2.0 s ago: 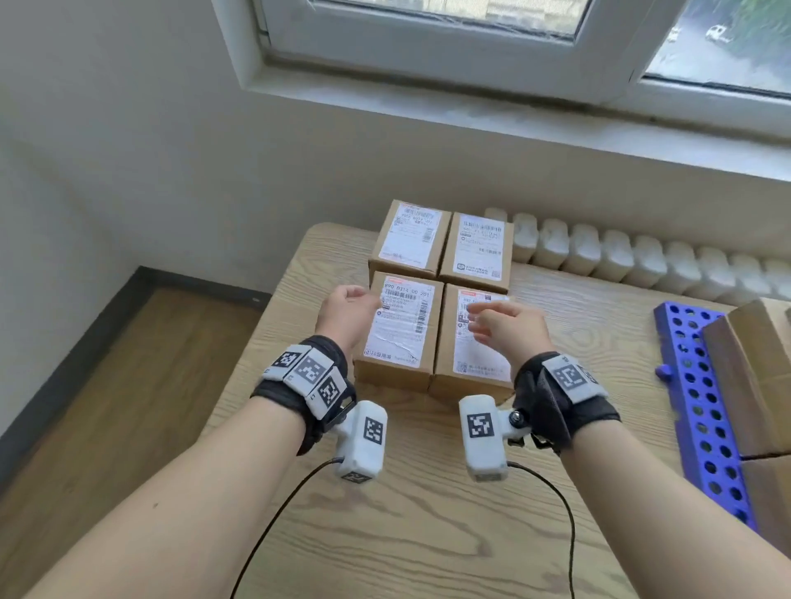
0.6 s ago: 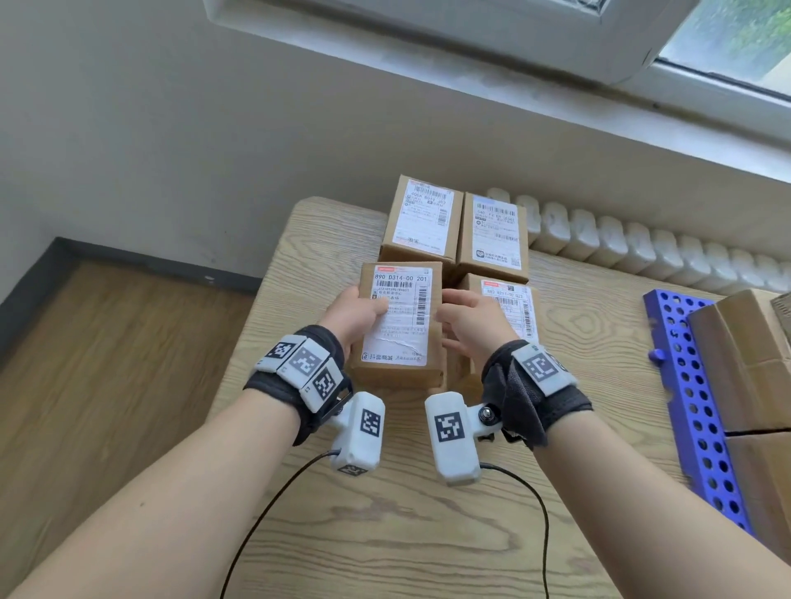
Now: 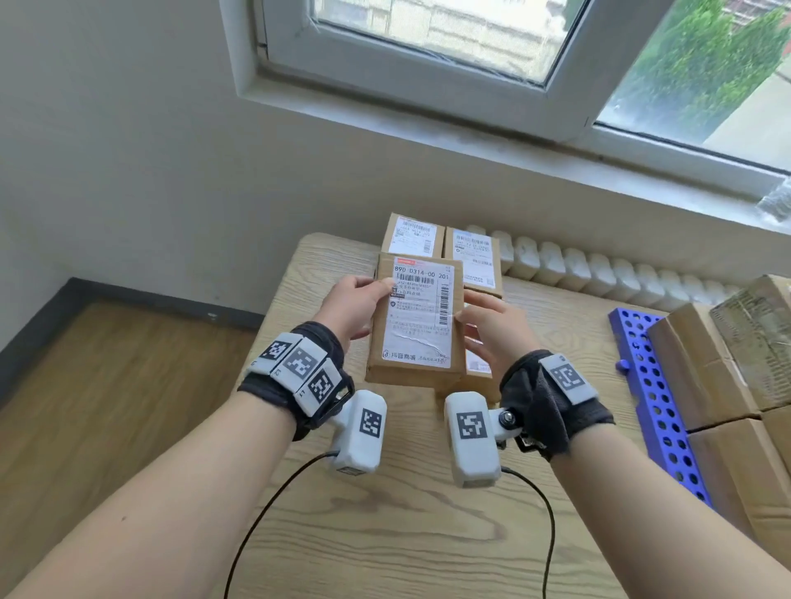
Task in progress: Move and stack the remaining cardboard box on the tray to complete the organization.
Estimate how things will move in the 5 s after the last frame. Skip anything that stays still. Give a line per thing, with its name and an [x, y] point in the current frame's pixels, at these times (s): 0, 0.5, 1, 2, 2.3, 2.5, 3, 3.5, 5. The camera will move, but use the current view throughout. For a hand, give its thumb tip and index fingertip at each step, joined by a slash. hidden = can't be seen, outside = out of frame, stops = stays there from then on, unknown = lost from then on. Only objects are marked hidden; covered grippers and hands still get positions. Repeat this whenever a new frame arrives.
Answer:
cardboard box with white label: [419, 317] [605, 309] outside outside outside outside outside outside outside
left hand: [391, 277]/[382, 282] [590, 241]/[545, 248] outside outside outside outside outside outside outside
right hand: [460, 320]/[448, 295] [663, 309]/[668, 297] outside outside outside outside outside outside outside

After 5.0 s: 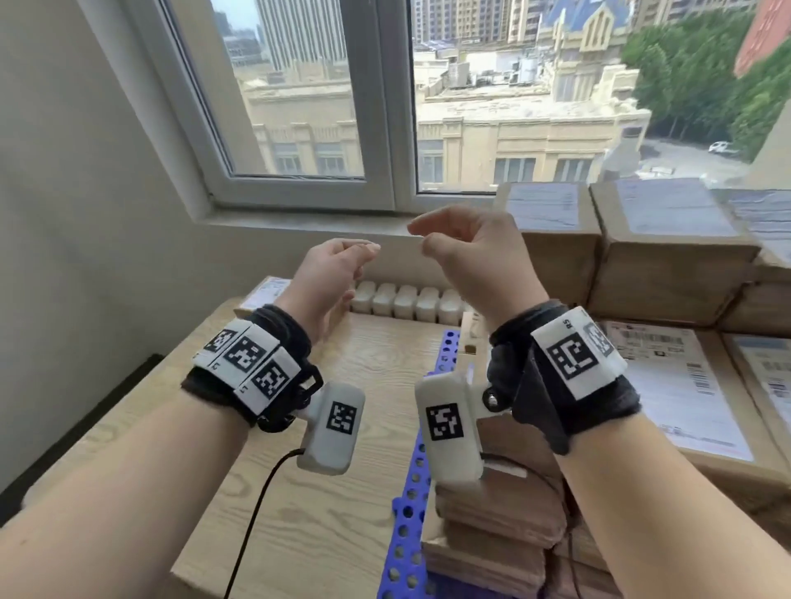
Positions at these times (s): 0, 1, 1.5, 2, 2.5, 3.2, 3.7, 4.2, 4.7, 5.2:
cardboard box with white label: [278, 349] [278, 349] [285, 353] [292, 360] [298, 368] [337, 305] [406, 270] [532, 265] [544, 298] [557, 299]
left hand: [376, 248]/[379, 250] [230, 267]/[235, 270] [276, 317]/[282, 328] [275, 325]/[279, 334] [268, 325]/[275, 335] [255, 254]/[273, 268] [306, 219]/[328, 239] [454, 213]/[476, 239] [482, 250]/[494, 267] [484, 250]/[494, 258]
right hand: [424, 235]/[405, 225] [301, 319]/[295, 315] [303, 340]/[316, 342] [308, 344]/[312, 351] [305, 350]/[309, 351] [315, 283]/[318, 288] [404, 253]/[406, 254] [612, 243]/[597, 259] [611, 283]/[602, 299] [614, 278]/[602, 294]

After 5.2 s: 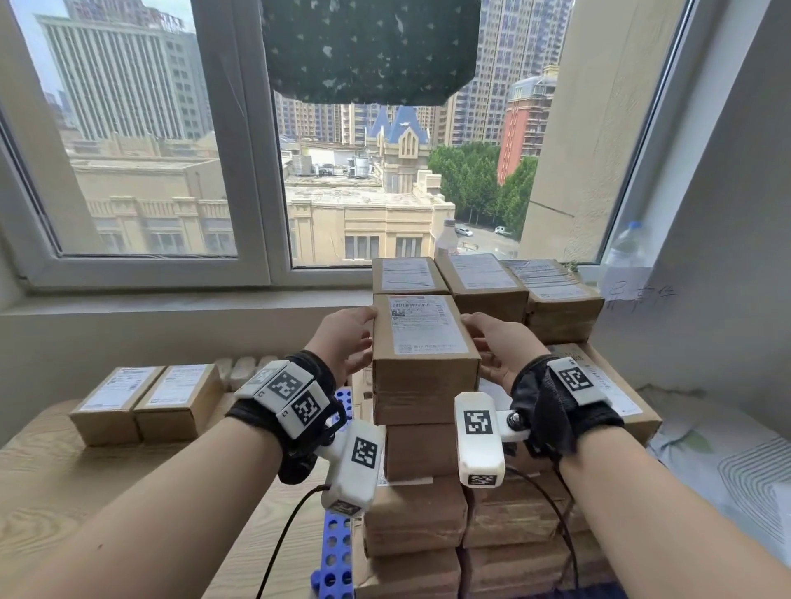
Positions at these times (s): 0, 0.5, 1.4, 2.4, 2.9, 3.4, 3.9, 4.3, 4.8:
cardboard box with white label: [424, 346] [428, 347] [431, 348] [412, 360] stops
left hand: [376, 308]/[384, 313] [377, 310]/[383, 317] [376, 313]/[379, 324] [209, 333]/[220, 333] [90, 357]/[95, 358] [109, 370]/[118, 364] [146, 386]/[152, 375] [156, 388]/[158, 372] [162, 399]/[160, 396]
right hand: [461, 317]/[457, 329] [464, 314]/[458, 324] [466, 314]/[461, 317] [259, 321]/[238, 320] [163, 360]/[143, 358] [175, 377]/[167, 376] [188, 391]/[200, 379] [182, 403]/[204, 395] [189, 415]/[199, 405]

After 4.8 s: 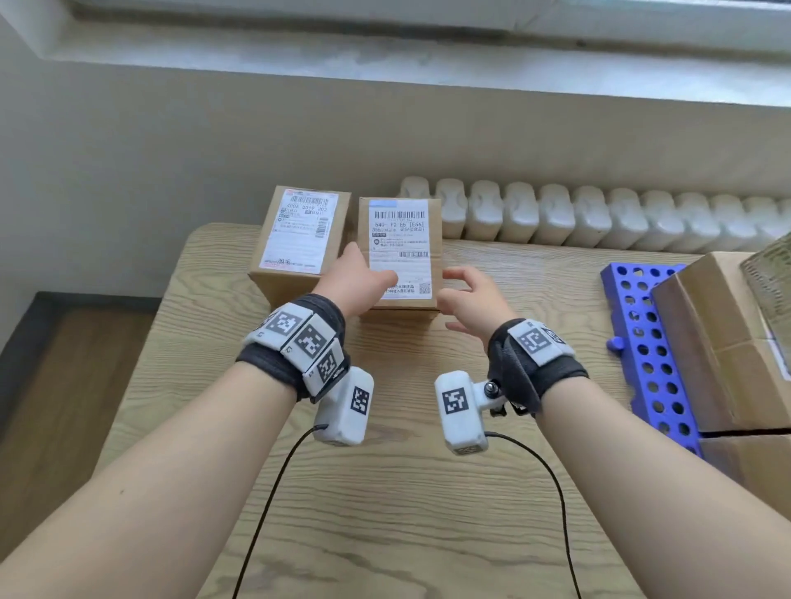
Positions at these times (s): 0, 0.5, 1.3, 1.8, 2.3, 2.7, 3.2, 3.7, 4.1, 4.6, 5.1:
cardboard box with white label: [400, 254] [423, 290] [648, 263] hidden hidden hidden hidden outside outside outside outside
left hand: [396, 273]/[375, 256] [407, 311]/[402, 285] [656, 243]/[581, 242] unknown
right hand: [436, 299]/[434, 276] [461, 336]/[459, 312] outside unknown

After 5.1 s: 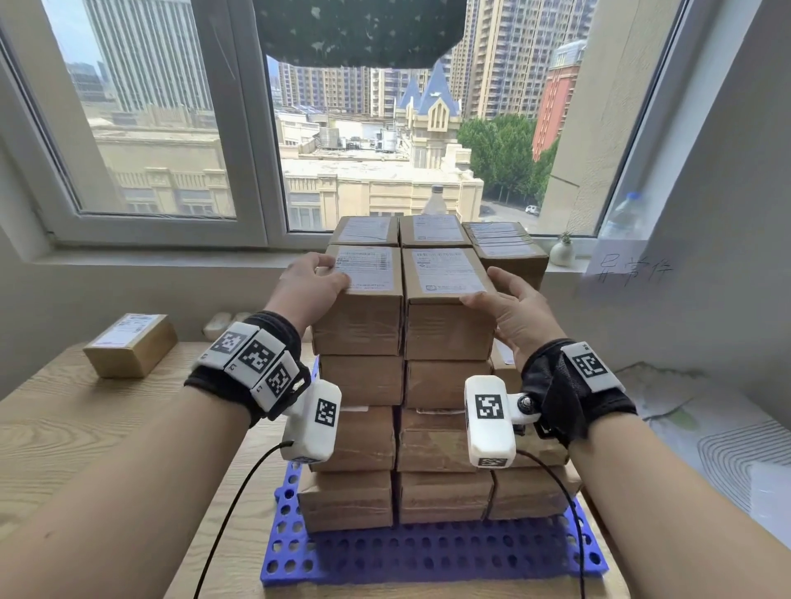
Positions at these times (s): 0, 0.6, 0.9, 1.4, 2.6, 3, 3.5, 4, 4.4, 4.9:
cardboard box with white label: [130, 343] [130, 343] [130, 343] [130, 343] [130, 343] [135, 341] [137, 343] [139, 337] [137, 345] [106, 361]
left hand: [346, 273]/[336, 258] [324, 258]/[317, 246] [254, 256]/[253, 248] [108, 359]/[116, 353] [100, 321]/[102, 319] [105, 335]/[105, 334] [114, 330]/[121, 334] [112, 322]/[120, 327] [107, 327]/[116, 336] [64, 341]/[65, 348]
right hand: [458, 296]/[482, 268] [478, 242]/[474, 223] [339, 253]/[316, 239] [172, 367]/[141, 364] [165, 323]/[151, 319] [159, 337]/[149, 332] [146, 338]/[149, 338] [142, 332]/[150, 332] [147, 344]/[152, 339] [132, 360]/[134, 354]

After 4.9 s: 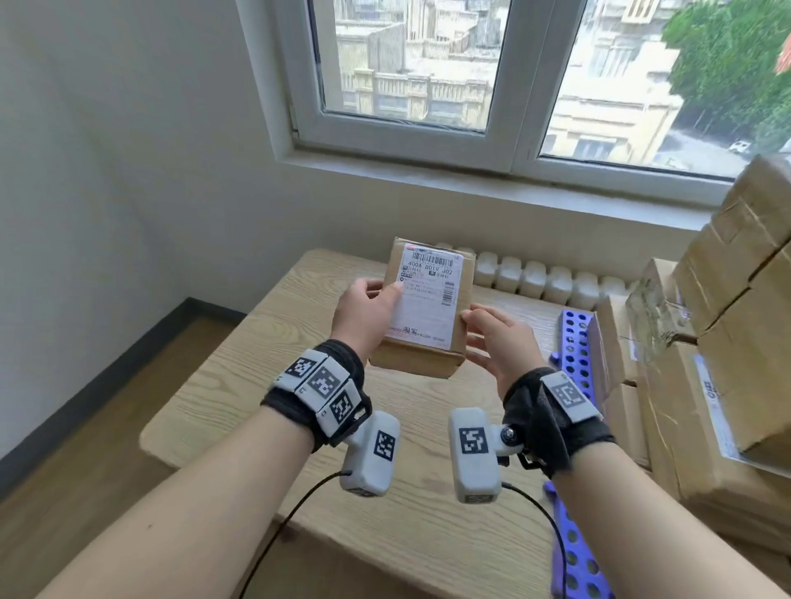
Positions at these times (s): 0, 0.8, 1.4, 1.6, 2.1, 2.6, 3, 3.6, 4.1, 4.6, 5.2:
cardboard box with white label: [424, 305] [719, 339] hidden hidden outside outside outside outside outside outside outside
left hand: [399, 277]/[388, 282] [645, 264]/[647, 253] unknown
right hand: [463, 315]/[459, 306] outside unknown

